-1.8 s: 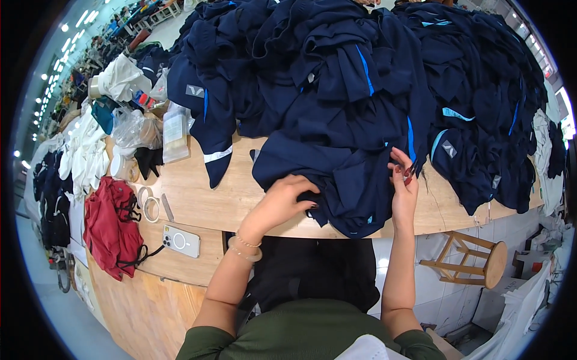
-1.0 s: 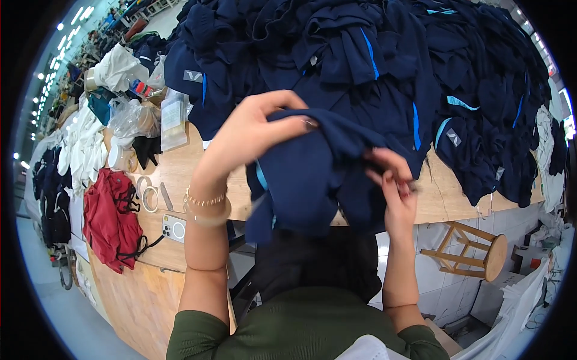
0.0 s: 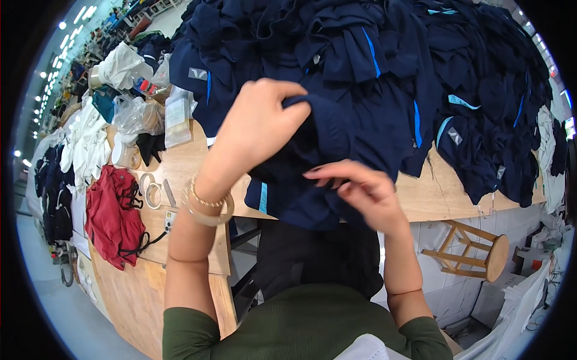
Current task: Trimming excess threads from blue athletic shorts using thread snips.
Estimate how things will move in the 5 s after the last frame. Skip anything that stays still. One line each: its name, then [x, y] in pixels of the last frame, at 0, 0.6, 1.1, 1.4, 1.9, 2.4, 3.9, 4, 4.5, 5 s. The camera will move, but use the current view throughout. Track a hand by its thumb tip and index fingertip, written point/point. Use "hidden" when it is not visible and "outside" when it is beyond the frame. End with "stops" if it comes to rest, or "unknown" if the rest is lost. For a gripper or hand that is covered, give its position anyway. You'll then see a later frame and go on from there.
navy athletic shorts: [311, 166] [306, 166] [361, 186] [455, 216] [385, 159] [357, 157] [351, 180] [352, 180] stops
red thread snips: [337, 183] [401, 138] [467, 83] hidden [527, 72] [462, 62] [390, 151] stops
left hand: [299, 104]/[298, 98] [297, 151]/[296, 126] [330, 109]/[346, 91] [473, 129]/[452, 147] [312, 132]/[318, 114] [285, 130]/[298, 119] [363, 154]/[366, 142] [366, 154]/[369, 142] stops
right hand: [338, 194]/[321, 177] [378, 134]/[350, 124] [424, 107]/[393, 86] unknown

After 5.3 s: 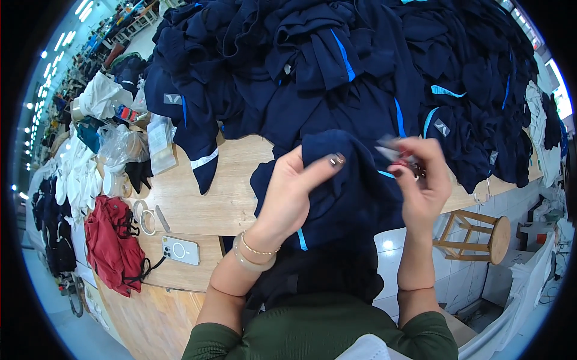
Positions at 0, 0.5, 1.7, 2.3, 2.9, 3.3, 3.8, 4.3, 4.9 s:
navy athletic shorts: [343, 193] [336, 177] [310, 205] [314, 203] [318, 206] [319, 208] [316, 206] stops
red thread snips: [398, 157] [381, 208] [374, 140] [374, 135] [373, 135] [373, 135] [374, 135] [380, 134] [353, 164]
left hand: [333, 159]/[340, 144] [480, 108]/[416, 55] [238, 162]/[235, 158] [312, 159]/[312, 157] [319, 162]/[321, 166] [331, 163]/[327, 165] [309, 151]/[305, 150] [311, 175]/[311, 163] [321, 159]/[320, 157]
right hand: [388, 166]/[401, 146] [367, 207]/[346, 180] [359, 145]/[360, 148] [363, 141]/[361, 143] [363, 140]/[360, 143] [362, 140]/[360, 142] [363, 141]/[361, 141] [369, 139]/[365, 139] [355, 166]/[353, 166]

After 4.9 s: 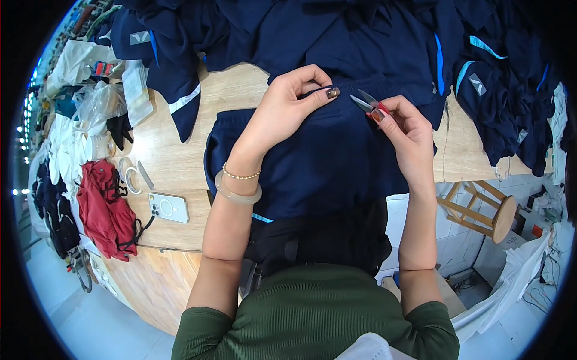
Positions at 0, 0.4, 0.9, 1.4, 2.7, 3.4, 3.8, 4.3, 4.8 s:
red thread snips: [375, 107] [379, 124] [375, 125] [415, 104] [393, 88] [398, 84] [374, 106] [362, 107] [363, 105]
left hand: [332, 95]/[330, 93] [336, 98]/[332, 92] [338, 98]/[330, 95] [325, 93]/[321, 90] [336, 90]/[332, 90] [336, 97]/[332, 93] [324, 90]/[318, 77] [321, 88]/[318, 77] [324, 103]/[326, 96]
right hand: [378, 111]/[376, 110] [377, 128]/[380, 127] [372, 127]/[378, 127] [424, 98]/[413, 102] [400, 79]/[391, 89] [405, 84]/[393, 88] [376, 113]/[377, 99] [364, 111]/[363, 99] [365, 111]/[366, 98]

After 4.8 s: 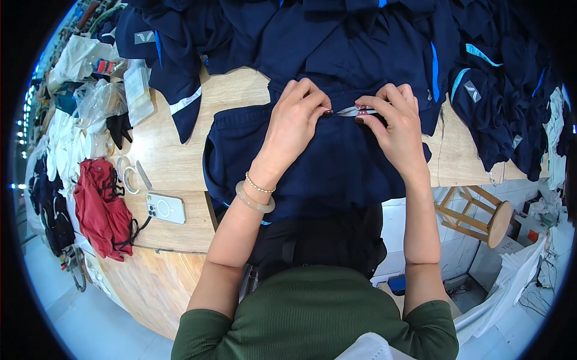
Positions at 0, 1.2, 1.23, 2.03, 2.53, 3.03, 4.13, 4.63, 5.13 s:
red thread snips: [361, 111] [364, 101] [364, 102] [438, 80] [389, 99] [390, 122] [375, 129] [373, 130] [393, 103]
left hand: [323, 108]/[325, 102] [285, 88]/[291, 84] [286, 88]/[292, 84] [260, 63]/[256, 53] [324, 95]/[315, 90] [342, 104]/[340, 64] [344, 92]/[337, 63] [344, 91]/[337, 64] [341, 108]/[344, 73]
right hand: [363, 116]/[364, 104] [365, 110]/[369, 94] [365, 110]/[368, 93] [435, 81]/[438, 70] [400, 102]/[379, 99] [381, 131]/[389, 120] [362, 136]/[380, 131] [361, 136]/[380, 133] [384, 113]/[400, 99]

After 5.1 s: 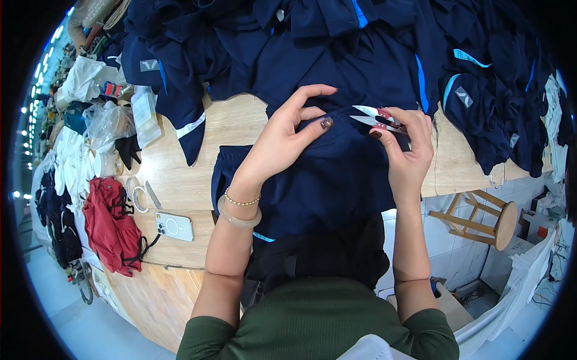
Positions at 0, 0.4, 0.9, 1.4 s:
red thread snips: [380, 120] [366, 125] [386, 121] [365, 125]
left hand: [331, 129]/[332, 95] [319, 124]/[330, 89] stops
right hand: [373, 130]/[386, 115] [361, 136]/[375, 117] [386, 124]/[387, 109] [361, 135]/[375, 119]

